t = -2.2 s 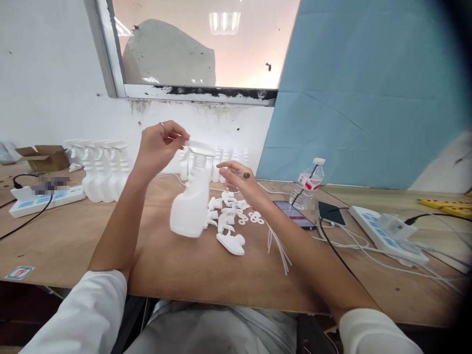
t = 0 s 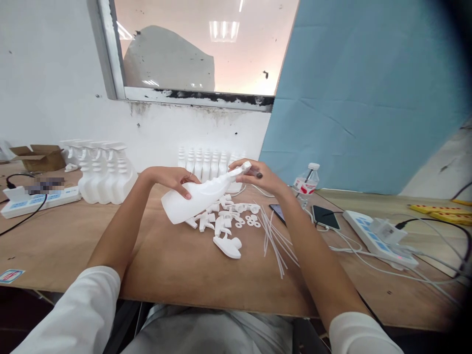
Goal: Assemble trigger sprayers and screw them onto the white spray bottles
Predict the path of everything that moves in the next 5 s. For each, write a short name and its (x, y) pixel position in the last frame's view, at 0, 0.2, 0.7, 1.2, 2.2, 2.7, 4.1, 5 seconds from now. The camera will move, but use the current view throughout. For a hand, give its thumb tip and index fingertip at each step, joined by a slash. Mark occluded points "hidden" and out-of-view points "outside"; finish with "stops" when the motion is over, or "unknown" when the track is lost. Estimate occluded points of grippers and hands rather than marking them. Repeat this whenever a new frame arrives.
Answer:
white spray bottle: (193, 199) (193, 199) (192, 198) (191, 181) (216, 175) (214, 178) stops
white trigger sprayer head: (243, 168) (242, 169) (244, 175) (275, 151) (294, 153) (245, 163) (203, 153) (217, 220)
slim gray pen-like tool: (255, 174) (253, 175) (255, 178) (288, 159) (306, 156) (254, 170) hidden (228, 247)
thin translucent dip tube: hidden hidden hidden (250, 158) (268, 165) hidden hidden (266, 219)
left hand: (192, 199)/(204, 191) (190, 199)/(202, 192) (189, 198)/(201, 190) (188, 184)/(195, 173) (216, 182)/(209, 169) (247, 149)/(241, 145) (206, 148)/(210, 139) (223, 220)/(221, 214)
right hand: (235, 178)/(232, 173) (232, 180)/(238, 180) (234, 183)/(231, 174) (265, 154)/(269, 149) (285, 155)/(289, 150) (246, 166)/(236, 147) unknown

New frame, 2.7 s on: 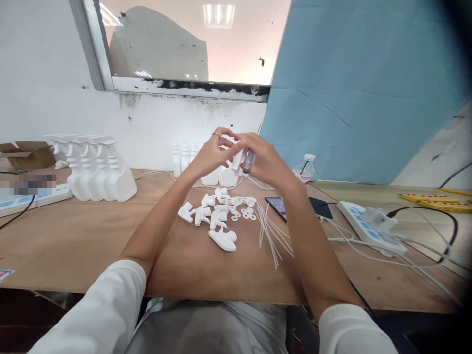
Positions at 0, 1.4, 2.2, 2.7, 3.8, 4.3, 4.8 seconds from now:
white trigger sprayer head: (237, 154) (197, 146) (212, 214) (216, 213) (210, 219) stops
slim gray pen-like tool: (248, 162) hidden (224, 241) (235, 232) (264, 187) (254, 208) (247, 218)
thin translucent dip tube: hidden hidden (261, 212) (272, 202) hidden hidden hidden
left hand: (240, 141)/(235, 136) (199, 141)/(203, 130) (218, 214)/(215, 209) (219, 210)/(219, 205) (214, 204)/(212, 212) (212, 203)/(211, 211) (217, 205)/(213, 212)

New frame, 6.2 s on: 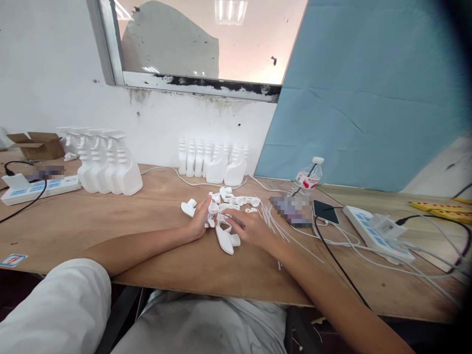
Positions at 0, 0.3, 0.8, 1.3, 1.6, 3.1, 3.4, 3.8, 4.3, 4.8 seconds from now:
white spray bottle: (128, 176) (128, 176) (128, 176) (128, 176) (128, 176) (128, 176) (130, 175) (166, 174) (223, 175) (208, 183)
white trigger sprayer head: (212, 212) (214, 214) (215, 213) (218, 213) (223, 216) stops
white trigger sprayer head: (116, 137) (116, 137) (116, 137) (116, 137) (116, 137) (119, 136) (119, 137) (180, 131) (245, 121) (251, 130)
slim gray pen-like tool: (235, 220) (229, 230) hidden hidden hidden (276, 195) (270, 199) (245, 181) (266, 150) (270, 161)
left hand: (213, 194)/(214, 206) (215, 197)/(215, 206) (216, 197)/(215, 205) (222, 202)/(220, 208) (222, 196)/(218, 196) (118, 140)/(107, 127) (118, 138)/(117, 132) (175, 126)/(171, 119) (215, 158)/(214, 126) (204, 192)/(211, 176)
right hand: (228, 220)/(221, 213) (232, 223)/(217, 207) (249, 207)/(235, 190) (258, 211)/(247, 201) (256, 207)/(247, 195) (261, 189)/(265, 191) (258, 190)/(253, 196) (225, 178)/(223, 172) (240, 141)/(243, 134) (244, 143)/(234, 144)

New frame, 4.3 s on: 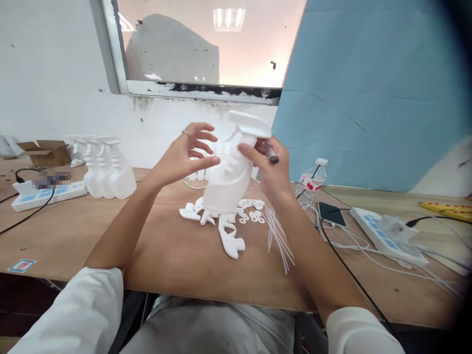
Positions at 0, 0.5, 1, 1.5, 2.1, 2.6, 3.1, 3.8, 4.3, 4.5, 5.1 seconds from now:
white spray bottle: (227, 180) (212, 188) (211, 178) (192, 176) (194, 166) (201, 171) stops
white trigger sprayer head: (249, 127) (255, 135) (258, 128) (257, 140) (288, 141) (290, 170) (263, 185) (219, 223) (213, 226) (215, 228) (215, 229)
slim gray pen-like tool: (270, 154) (274, 165) (271, 153) (278, 163) (322, 157) hidden hidden (274, 198) (263, 218) (254, 226) (252, 225)
thin translucent dip tube: hidden hidden hidden hidden (273, 187) (278, 214) (280, 225) hidden hidden hidden hidden
left hand: (219, 163)/(217, 132) (208, 197)/(214, 180) (202, 186)/(212, 164) (183, 167)/(192, 184) (190, 172)/(185, 164) (195, 180)/(194, 172) (227, 162)/(227, 168) (229, 209)/(226, 216) (223, 213)/(222, 212) (226, 216)/(224, 213) (226, 219)/(224, 217)
right hand: (243, 146)/(246, 139) (247, 148)/(237, 149) (244, 150)/(248, 132) (254, 160)/(246, 141) (297, 145)/(294, 148) (288, 179)/(291, 182) (266, 191)/(271, 192) (263, 191)/(266, 193) (244, 213)/(244, 219) (239, 223)/(238, 229) (239, 220)/(237, 229)

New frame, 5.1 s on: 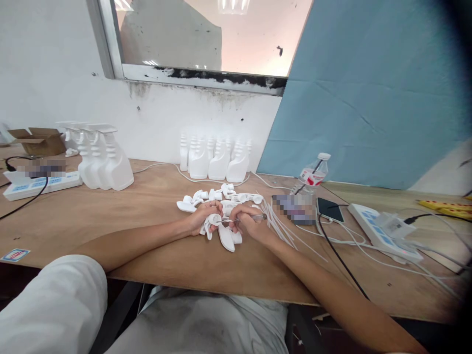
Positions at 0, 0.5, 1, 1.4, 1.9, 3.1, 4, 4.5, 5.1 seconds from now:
white spray bottle: (119, 171) (119, 171) (119, 171) (119, 171) (119, 171) (120, 167) (166, 164) (207, 184) (208, 177)
white trigger sprayer head: (106, 131) (106, 131) (106, 131) (106, 131) (106, 131) (106, 131) (181, 140) (248, 211) (254, 203)
slim gray pen-like tool: (249, 218) (248, 227) (241, 238) (250, 229) (277, 198) (262, 204) (263, 200) (264, 201) (271, 202)
left hand: (223, 212)/(221, 210) (218, 206)/(216, 206) (219, 205)/(218, 207) (219, 203)/(219, 207) (221, 211)/(219, 218) (124, 163)/(106, 153) (164, 176)/(159, 163) (189, 189)/(202, 185) (191, 186)/(201, 177)
right hand: (237, 214)/(234, 222) (230, 217)/(226, 226) (224, 227)/(210, 225) (231, 218)/(220, 218) (261, 187)/(255, 202) (251, 197)/(252, 209) (252, 193)/(252, 203) (244, 199)/(244, 210) (244, 199)/(245, 199)

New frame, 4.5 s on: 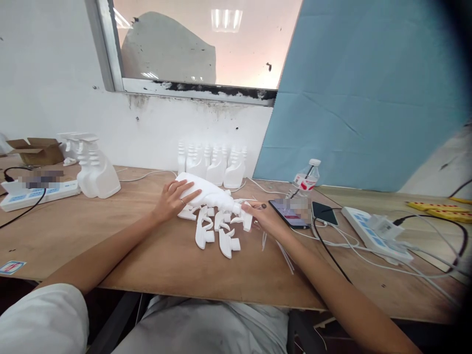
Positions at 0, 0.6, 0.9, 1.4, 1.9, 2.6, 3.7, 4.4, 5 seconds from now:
white spray bottle: (204, 192) (205, 185) (209, 190) (193, 162) (241, 172) (242, 178) stops
white trigger sprayer head: (244, 216) (250, 209) (251, 206) (288, 180) (283, 186) (278, 188) (221, 213) (217, 219) (215, 218)
slim gray pen-like tool: (260, 206) (266, 207) (261, 215) (295, 192) (293, 194) (286, 194) (239, 228) (232, 222) (231, 231)
thin translucent dip tube: hidden hidden hidden (271, 164) (271, 163) (268, 166) (306, 251) stops
left hand: (187, 197)/(199, 192) (189, 193)/(198, 184) (191, 195)/(198, 185) (176, 160)/(179, 163) (236, 182)/(231, 177) (231, 191)/(228, 188) (225, 222)/(225, 200) (218, 226)/(225, 213) (218, 226)/(222, 211)
right hand: (240, 205)/(241, 215) (240, 205)/(241, 205) (244, 208)/(243, 201) (282, 184)/(288, 180) (278, 187)/(286, 186) (272, 188)/(279, 184) (225, 223)/(222, 200) (227, 219)/(223, 213) (228, 222)/(225, 220)

